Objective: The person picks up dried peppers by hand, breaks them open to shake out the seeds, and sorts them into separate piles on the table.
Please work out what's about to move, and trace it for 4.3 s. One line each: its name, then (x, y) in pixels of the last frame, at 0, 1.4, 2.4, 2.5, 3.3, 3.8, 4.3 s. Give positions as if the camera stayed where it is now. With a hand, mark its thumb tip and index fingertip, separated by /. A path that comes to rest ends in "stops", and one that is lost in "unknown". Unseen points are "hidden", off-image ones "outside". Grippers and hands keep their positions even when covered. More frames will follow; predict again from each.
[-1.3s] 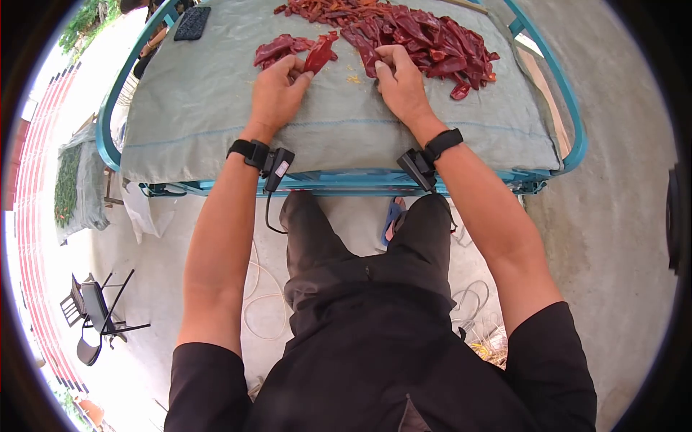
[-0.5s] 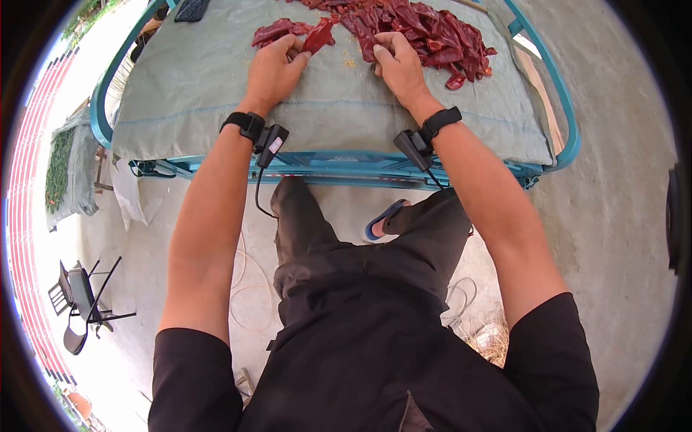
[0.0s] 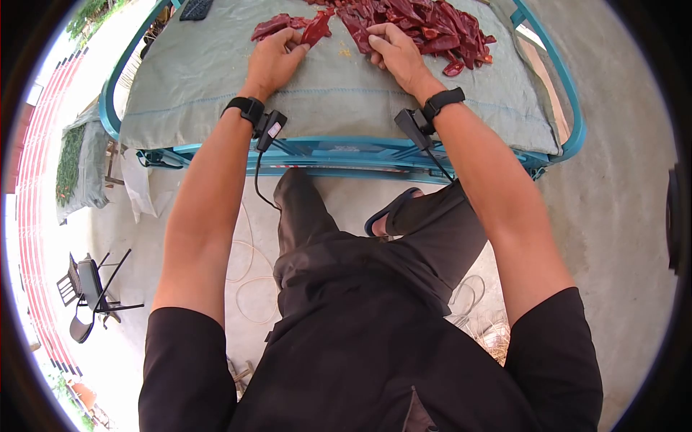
slender dark dried pepper: (358, 31) (353, 38) (346, 38) (344, 37) (346, 39) (368, 25) (363, 25)
right hand: (370, 38)/(366, 33) (368, 42)/(367, 37) (367, 40)/(367, 34) (367, 41)/(367, 34) (369, 44)/(368, 39) (380, 41)/(384, 37) (377, 39)/(381, 38)

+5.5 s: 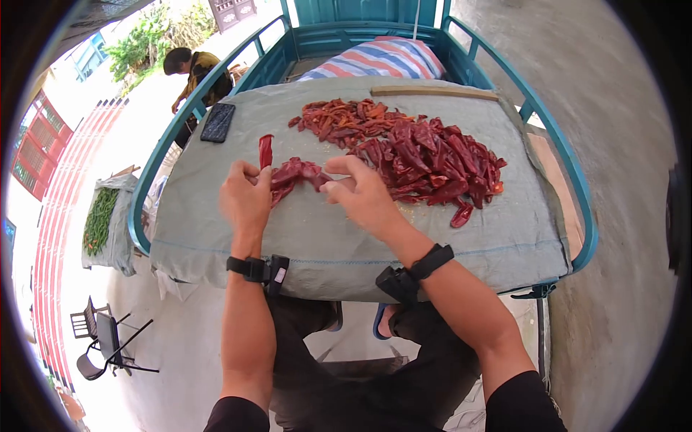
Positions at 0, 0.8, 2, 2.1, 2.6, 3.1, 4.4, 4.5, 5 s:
bright red dried pepper: (266, 152) (250, 172) stops
narrow dark red dried pepper: hidden (371, 176) (361, 162) (362, 165) (282, 153) (293, 155) stops
dark red dried pepper: hidden hidden (381, 150) (381, 150) (341, 153) (359, 164) hidden hidden hidden
left hand: (267, 169)/(253, 173) (360, 186)/(361, 170) (367, 174)/(364, 174) (366, 177)/(363, 173) (281, 150)/(265, 140) (333, 168)/(341, 158) (338, 164)/(330, 165) (351, 169)/(341, 171) (349, 172)/(338, 168)
right hand: (332, 182)/(331, 166) (387, 189)/(379, 160) (387, 158)/(389, 145) (385, 159)/(387, 147) (340, 177)/(342, 148) (370, 179)/(370, 148) (393, 151)/(393, 140) (392, 152)/(392, 142) (385, 159)/(389, 144)

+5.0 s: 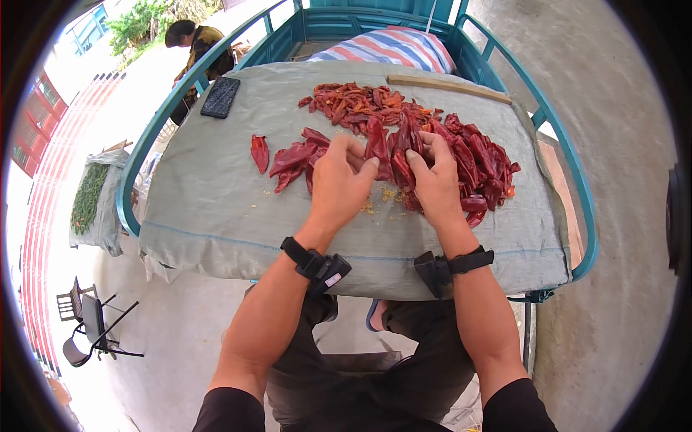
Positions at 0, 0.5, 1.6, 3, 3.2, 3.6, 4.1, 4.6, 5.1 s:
wrinkled red dried pepper: (376, 145) (308, 126) (282, 142) (282, 142) (282, 142) (282, 142) (282, 142) hidden hidden
broad glossy dried pepper: (409, 135) (417, 132) (405, 131) (396, 134) (406, 132) (392, 129) (353, 126) (323, 120) (329, 126)
thin red dried pepper: hidden hidden (389, 156) (376, 153) (367, 150) (318, 143) hidden hidden hidden
left hand: (370, 161)/(358, 155) (303, 138)/(292, 126) (396, 170)/(381, 148) (374, 159)/(370, 153) (359, 146)/(351, 141) (337, 139)/(323, 116) (355, 142)/(346, 139) (324, 128)/(306, 117) (328, 133)/(314, 122)
right hand: (410, 151)/(414, 136) (419, 148)/(422, 135) (407, 148)/(411, 133) (395, 155)/(388, 158) (402, 154)/(398, 158) (393, 155)/(392, 156) (401, 166)/(399, 146) (375, 187)/(371, 166) (379, 193)/(375, 183)

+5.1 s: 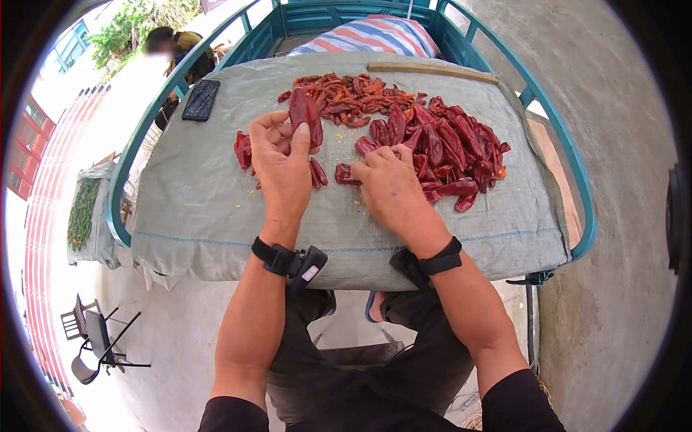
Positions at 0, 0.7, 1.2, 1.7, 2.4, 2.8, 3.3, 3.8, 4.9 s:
broad glossy dried pepper: (305, 118) (283, 140) hidden hidden hidden hidden hidden hidden hidden
stubby maroon dried pepper: (348, 174) (365, 137) (328, 115) (282, 135) hidden hidden hidden hidden hidden
red dried pepper with pale stem end: hidden hidden (372, 153) (372, 153) (360, 157) (397, 118) (355, 133) (278, 138) hidden
long red dried pepper: hidden hidden hidden hidden hidden hidden hidden (395, 146) (360, 125)
left hand: (303, 126)/(288, 115) (358, 155)/(346, 133) (325, 134)/(319, 123) (266, 129)/(247, 116) (328, 140)/(324, 125) (364, 146)/(356, 128) (358, 146)/(352, 137) (281, 136)/(274, 125) (348, 149)/(339, 126)
right hand: (362, 182)/(357, 172) (379, 149)/(388, 144) (387, 144)/(393, 138) (390, 157)/(398, 135) (383, 172)/(373, 156) (398, 141)/(400, 123) (389, 150)/(387, 134) (409, 144)/(401, 123) (415, 184)/(405, 169)

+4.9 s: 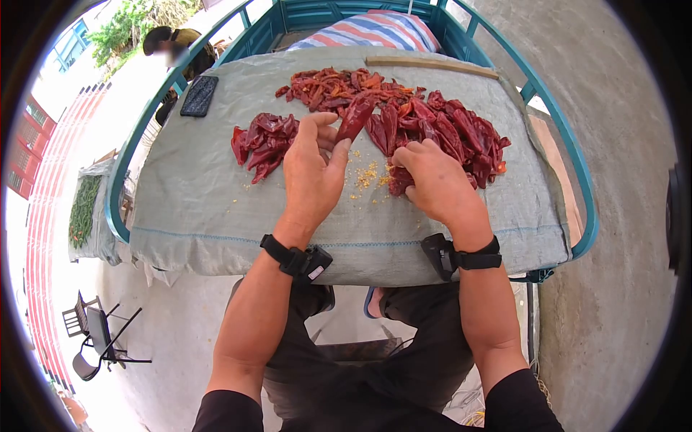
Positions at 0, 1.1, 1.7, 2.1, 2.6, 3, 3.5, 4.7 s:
long red dried pepper: (355, 119) (323, 138) (323, 138) hidden hidden hidden hidden hidden
long maroon dried pepper: (401, 178) (298, 106) (293, 121) (281, 139) (281, 139) (281, 139) (281, 139) hidden
tapered red dried pepper: hidden (387, 177) (372, 155) (372, 140) (352, 136) (360, 169) (362, 178) hidden
curved red dried pepper: hidden hidden (385, 134) (382, 134) (384, 148) (376, 150) (379, 144) (295, 142)
left hand: (343, 142)/(334, 119) (297, 127)/(283, 117) (296, 130)/(289, 127) (366, 151)/(360, 140) (351, 144)/(350, 143) (364, 151)/(355, 145) (369, 154)/(364, 151) (303, 135)/(297, 127)
right hand: (412, 178)/(402, 164) (399, 179)/(394, 161) (379, 142)/(381, 129) (378, 142)/(383, 125) (395, 131)/(394, 131) (384, 135)/(391, 132) (377, 144)/(384, 138) (388, 152)/(387, 113)

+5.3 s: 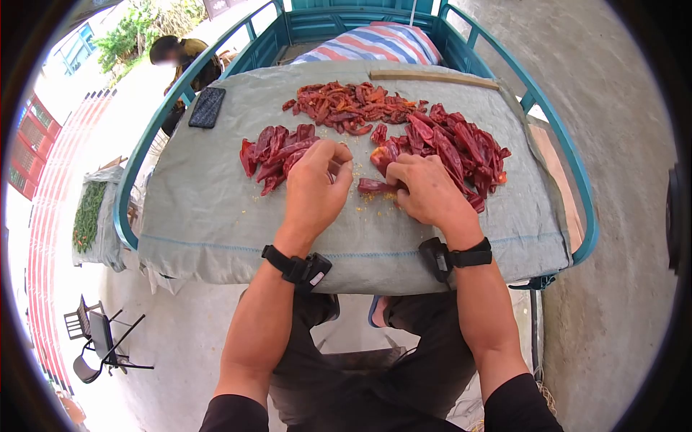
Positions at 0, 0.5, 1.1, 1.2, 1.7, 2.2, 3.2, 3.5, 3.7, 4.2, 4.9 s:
wide pointed dried pepper: (376, 187) (382, 181) (376, 162) (371, 163) (357, 160) (361, 150) (290, 149) (281, 149) (277, 162) stops
glossy dark red dried pepper: hidden hidden hidden hidden (393, 145) (379, 150) (305, 138) stops
orange-tipped dried pepper: hidden hidden hidden hidden hidden hidden (378, 167) (378, 166) (378, 168) (403, 135) (389, 145)
pointed crimson dried pepper: hidden hidden hidden hidden hidden hidden hidden hidden hidden (385, 131) (356, 158)
left hand: (347, 164)/(345, 159) (364, 180)/(375, 158) (381, 175)/(380, 162) (379, 171)/(377, 164) (364, 161)/(364, 158) (375, 168)/(373, 154) (295, 158)/(282, 150) (289, 158)/(270, 139) (289, 147)/(274, 131) (355, 161)/(353, 150) (363, 162)/(363, 153)
right hand: (405, 190)/(397, 186) (408, 186)/(407, 173) (400, 180)/(400, 169) (397, 176)/(397, 168) (401, 159)/(397, 140) (384, 163)/(387, 163) (393, 173)/(394, 153) (390, 179)/(390, 155) (394, 176)/(390, 160) (399, 147)/(401, 137) (385, 154)/(381, 153)

